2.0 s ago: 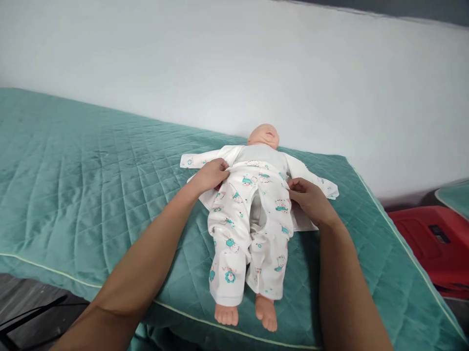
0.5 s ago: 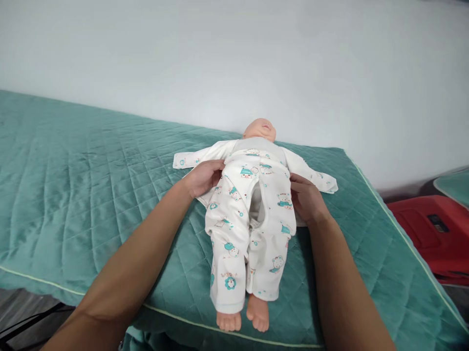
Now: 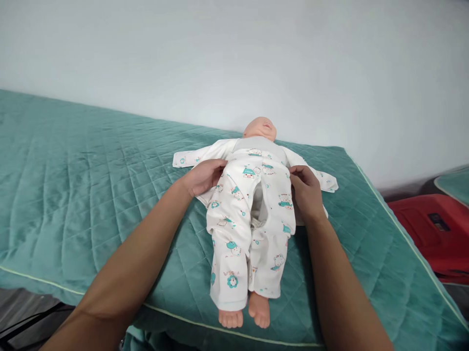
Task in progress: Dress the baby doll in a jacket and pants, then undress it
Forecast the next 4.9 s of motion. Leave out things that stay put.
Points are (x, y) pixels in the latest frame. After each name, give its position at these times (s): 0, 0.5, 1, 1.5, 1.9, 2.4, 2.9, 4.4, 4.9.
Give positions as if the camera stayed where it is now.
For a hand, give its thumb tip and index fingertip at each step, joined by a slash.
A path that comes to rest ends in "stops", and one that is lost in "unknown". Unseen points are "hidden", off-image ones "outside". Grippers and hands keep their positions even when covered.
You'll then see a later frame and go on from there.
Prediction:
left hand: (231, 164)/(233, 167) (237, 161)/(236, 170) (227, 178)/(231, 171) (224, 179)/(231, 173) (230, 179)/(236, 175) (240, 173)/(244, 166) (237, 174)/(242, 167) (245, 168)/(248, 165) (244, 164)/(246, 163)
right hand: (286, 177)/(286, 174) (281, 175)/(281, 179) (280, 187)/(281, 181) (280, 185)/(281, 182) (279, 185)/(279, 181) (276, 183)/(271, 179) (277, 184)/(273, 177) (276, 183)/(270, 175) (271, 183)/(266, 175)

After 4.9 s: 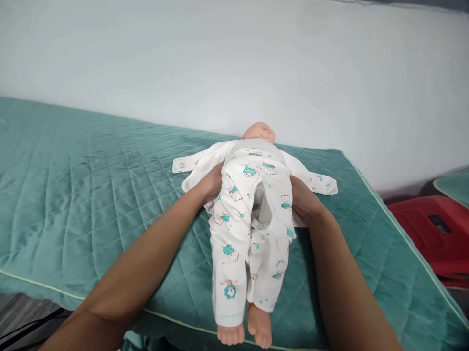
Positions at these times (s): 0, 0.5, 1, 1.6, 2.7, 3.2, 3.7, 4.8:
baby doll: (256, 187) (254, 188) (254, 189) (253, 194) (254, 189) (256, 190) (250, 188) (249, 196)
white printed baby pants: (252, 224) (250, 226) (250, 224) (249, 228) (250, 218) (250, 218) (246, 212) (245, 217)
right hand: (271, 186)/(265, 178) (276, 180)/(275, 184) (281, 176)/(279, 173) (275, 173)/(278, 170) (270, 149)/(279, 160) (271, 149)/(277, 159) (274, 162)/(268, 154) (247, 285)/(236, 291)

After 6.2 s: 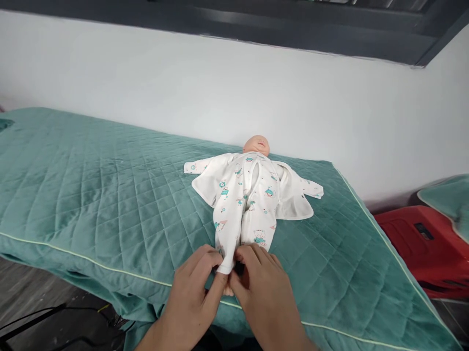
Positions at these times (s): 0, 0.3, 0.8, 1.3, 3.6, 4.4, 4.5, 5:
white printed baby pants: (245, 211) (245, 210) (244, 212) (246, 209) (245, 219) (244, 221) (244, 221) (244, 217)
left hand: (224, 264)/(227, 268) (220, 267)/(224, 271) (204, 276)/(211, 273) (238, 268)/(250, 256) (222, 177)/(224, 175) (233, 160)/(233, 164) (233, 159)/(233, 162) (227, 173)/(232, 166)
right hand: (234, 267)/(233, 265) (245, 263)/(236, 265) (243, 284)/(234, 287) (263, 268)/(259, 260) unknown

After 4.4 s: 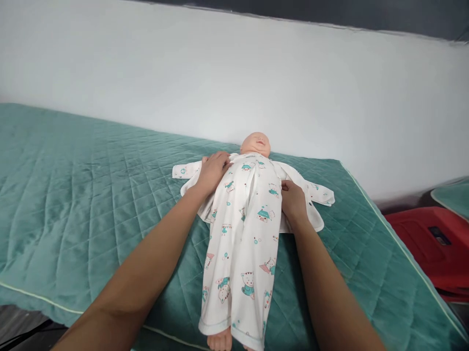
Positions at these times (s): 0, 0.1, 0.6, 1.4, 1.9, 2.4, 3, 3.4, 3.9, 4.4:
baby doll: (248, 199) (248, 198) (247, 199) (259, 197) (257, 201) (255, 206) stops
white printed baby pants: (243, 239) (243, 238) (243, 234) (257, 226) (254, 231) (254, 237) (252, 242) stops
left hand: (229, 163)/(230, 166) (229, 161)/(229, 165) (222, 179)/(228, 170) (239, 218)/(241, 211) (230, 224)/(238, 216) (221, 224)/(220, 233) (192, 197)/(187, 195) (200, 198)/(199, 197) (252, 229)/(258, 230) (259, 166)/(269, 157)
right hand: (276, 187)/(272, 184) (276, 187)/(272, 183) (272, 201)/(272, 188) (283, 233)/(275, 235) (287, 238)/(284, 244) (288, 241)/(288, 249) (314, 217)/(321, 223) (281, 219)/(288, 224) (294, 187)/(292, 199) (271, 158)/(270, 161)

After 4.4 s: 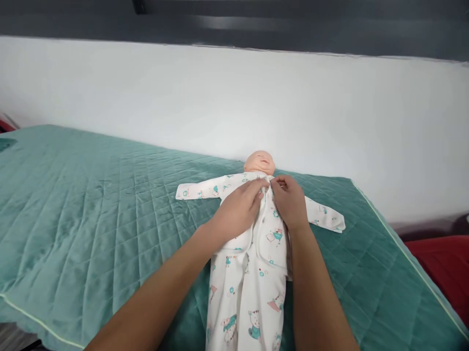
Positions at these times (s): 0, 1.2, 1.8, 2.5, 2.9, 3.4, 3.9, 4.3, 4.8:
left hand: (258, 191)/(269, 181) (260, 167)/(262, 170) (261, 177)/(261, 176) (258, 183)/(265, 172) (254, 178)/(267, 177) (253, 179)/(265, 177) (252, 179)/(265, 175) (253, 179)/(268, 178) (247, 191)/(258, 190)
right hand: (272, 180)/(271, 183) (273, 177)/(269, 168) (263, 184)/(264, 177) (262, 186)/(263, 178) (265, 183)/(265, 181) (269, 182)/(264, 180) (271, 181)/(263, 181) (267, 182)/(261, 177) (266, 200)/(262, 188)

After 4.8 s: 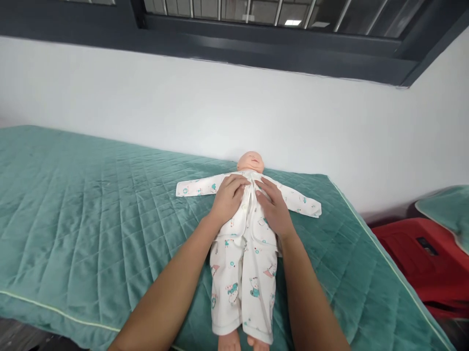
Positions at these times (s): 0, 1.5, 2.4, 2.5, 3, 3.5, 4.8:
left hand: (242, 185)/(251, 184) (251, 189)/(253, 190) (250, 189)/(251, 186) (248, 189)/(249, 186) (249, 196)/(246, 199) (249, 211)/(242, 214) (252, 207)/(246, 209)
right hand: (257, 191)/(254, 182) (253, 189)/(254, 190) (249, 197)/(251, 189) (249, 197)/(251, 189) (254, 210)/(260, 217) (251, 203)/(261, 216) (252, 196)/(256, 209)

